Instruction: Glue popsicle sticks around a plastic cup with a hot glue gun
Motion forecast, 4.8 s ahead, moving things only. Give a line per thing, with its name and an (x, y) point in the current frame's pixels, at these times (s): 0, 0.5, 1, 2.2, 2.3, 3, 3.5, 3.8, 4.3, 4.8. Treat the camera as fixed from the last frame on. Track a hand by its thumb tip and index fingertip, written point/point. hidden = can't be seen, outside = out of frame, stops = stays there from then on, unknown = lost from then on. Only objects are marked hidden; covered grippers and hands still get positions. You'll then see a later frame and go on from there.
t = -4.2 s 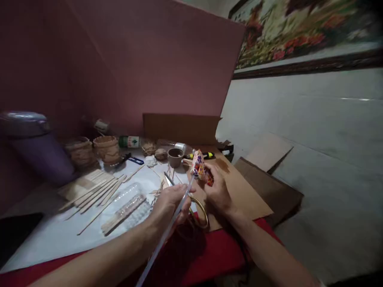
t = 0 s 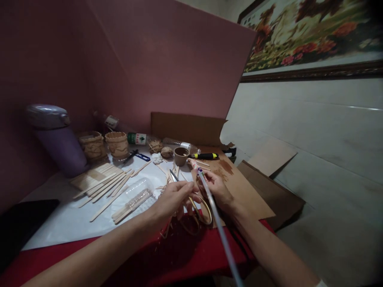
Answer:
floral hot glue gun: (197, 173) (200, 170) (201, 170) (201, 168) (201, 168) (205, 166) (205, 166) (204, 167) (203, 170) (195, 175)
long translucent glue stick: (219, 226) (181, 229) (170, 230) (191, 233) (194, 233) (222, 229) (215, 229) (220, 229) (236, 222) (262, 196)
clear plastic cup with glued sticks: (133, 201) (133, 201) (133, 201) (133, 201) (133, 201) (151, 183) (147, 182) (155, 178) (156, 177) (150, 171)
left hand: (199, 183)/(200, 194) (197, 187)/(195, 197) (192, 183)/(192, 198) (146, 168)/(151, 166) (147, 180)/(151, 168) (158, 184)/(156, 168) (157, 161)/(153, 150) (135, 173)/(139, 155) (159, 186)/(159, 166) (151, 170)/(154, 170)
right hand: (197, 183)/(195, 174) (201, 181)/(201, 167) (202, 181)/(202, 166) (202, 181)/(201, 170) (201, 181)/(201, 171) (202, 177)/(205, 172) (201, 177)/(204, 173) (200, 177)/(204, 175) (199, 178)/(203, 177) (194, 184)/(197, 192)

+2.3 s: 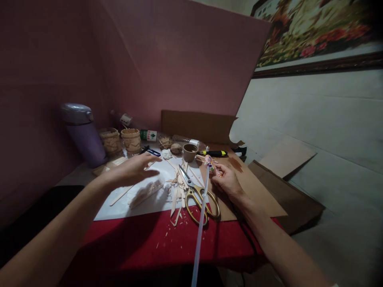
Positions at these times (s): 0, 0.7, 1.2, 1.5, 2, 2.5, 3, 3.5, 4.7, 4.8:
floral hot glue gun: (209, 163) (213, 162) (213, 162) (212, 163) (211, 165) (203, 170) (193, 172) (186, 173) (187, 176) (187, 176)
long translucent glue stick: (201, 225) (229, 223) (223, 222) (228, 222) (244, 217) (271, 191) (263, 181) (251, 182) stops
clear plastic cup with glued sticks: (147, 191) (162, 175) (158, 174) (165, 171) (166, 171) (161, 164) (162, 166) hidden (163, 176) (163, 176)
left hand: (158, 173)/(161, 162) (168, 176)/(166, 162) (168, 155)/(164, 145) (148, 166)/(150, 150) (168, 179)/(169, 161) (162, 164)/(164, 164) (162, 161)/(165, 163) unknown
right hand: (209, 176)/(209, 166) (210, 172)/(213, 168) (210, 172)/(212, 168) (208, 172)/(213, 170) (207, 173)/(211, 172) (203, 178)/(205, 186) (192, 181)/(200, 194) (183, 183)/(191, 198) stops

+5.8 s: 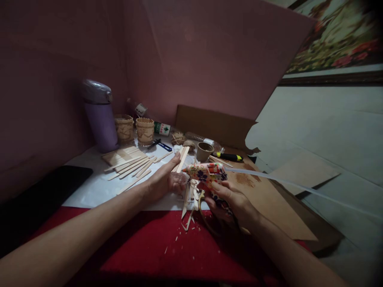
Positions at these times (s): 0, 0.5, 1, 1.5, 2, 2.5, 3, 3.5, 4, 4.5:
floral hot glue gun: (209, 174) (209, 173) (211, 172) (211, 171) (212, 170) (213, 171) (214, 169) (215, 168) stops
right hand: (209, 182)/(204, 194) (209, 181)/(207, 195) (210, 179)/(210, 196) (211, 178)/(212, 196) (212, 177)/(212, 194) (212, 177)/(213, 198) (214, 176)/(215, 197) (215, 175)/(215, 195) (216, 173)/(217, 195) (217, 172)/(217, 194)

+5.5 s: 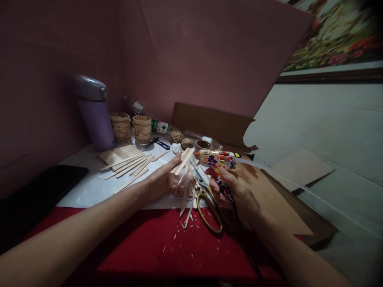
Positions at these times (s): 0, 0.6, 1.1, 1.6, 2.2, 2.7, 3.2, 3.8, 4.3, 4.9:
floral hot glue gun: (218, 162) (220, 161) (240, 149) (248, 173) (246, 181) (252, 184) stops
long translucent glue stick: (302, 186) (303, 187) (337, 185) (309, 239) (254, 250) (256, 259) stops
clear plastic cup with glued sticks: (182, 171) (182, 170) (178, 166) (176, 164) (172, 157) (172, 156) (177, 161) (174, 159) stops
cut popsicle stick: hidden hidden hidden hidden hidden hidden (202, 166) (207, 177) hidden hidden
left hand: (181, 154)/(193, 176) (181, 154)/(193, 176) (177, 151)/(186, 168) (175, 148)/(184, 165) (168, 144)/(178, 157) (170, 145)/(178, 153) (178, 149)/(187, 155) (176, 148)/(181, 150) stops
right hand: (218, 168)/(216, 189) (218, 167)/(216, 189) (239, 153)/(233, 167) (246, 178)/(240, 174) (247, 176)/(244, 174) (210, 174)/(206, 172) (202, 165)/(207, 165) (211, 168)/(206, 167) (196, 174)/(195, 178) (196, 172)/(196, 171)

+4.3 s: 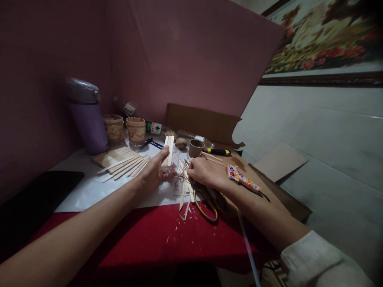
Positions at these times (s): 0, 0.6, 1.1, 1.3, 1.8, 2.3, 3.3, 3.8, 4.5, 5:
cut popsicle stick: (189, 168) (193, 170) (192, 167) (192, 162) (195, 163) (193, 167) (188, 179) hidden hidden hidden
right hand: (191, 172)/(191, 175) (191, 170)/(191, 169) (194, 170)/(192, 168) (192, 168)/(195, 168) (190, 162)/(195, 168) (192, 169)/(189, 158) (200, 165)/(196, 168) (185, 182)/(179, 186) (189, 171)/(186, 166) (183, 176)/(188, 178)

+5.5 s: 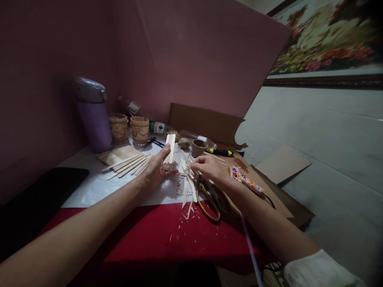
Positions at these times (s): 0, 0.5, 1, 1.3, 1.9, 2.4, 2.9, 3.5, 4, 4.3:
clear plastic cup with glued sticks: (172, 156) (177, 159) (180, 161) stops
cut popsicle stick: (191, 166) (199, 157) (192, 154) (189, 155) (187, 156) (185, 158) stops
left hand: (173, 146)/(177, 150) (178, 149)/(184, 151) (180, 151)/(188, 152) (180, 151)/(189, 152) (180, 151)/(190, 155) (181, 152)/(191, 154) (182, 152)/(191, 154) (182, 153)/(189, 154) (186, 156)/(190, 157) (188, 159)/(187, 154)
right hand: (192, 167)/(193, 171) (198, 160)/(200, 141) (195, 147)/(199, 137) (192, 144)/(194, 138) (190, 145)/(192, 140) (189, 146)/(189, 142) (188, 147)/(189, 142) stops

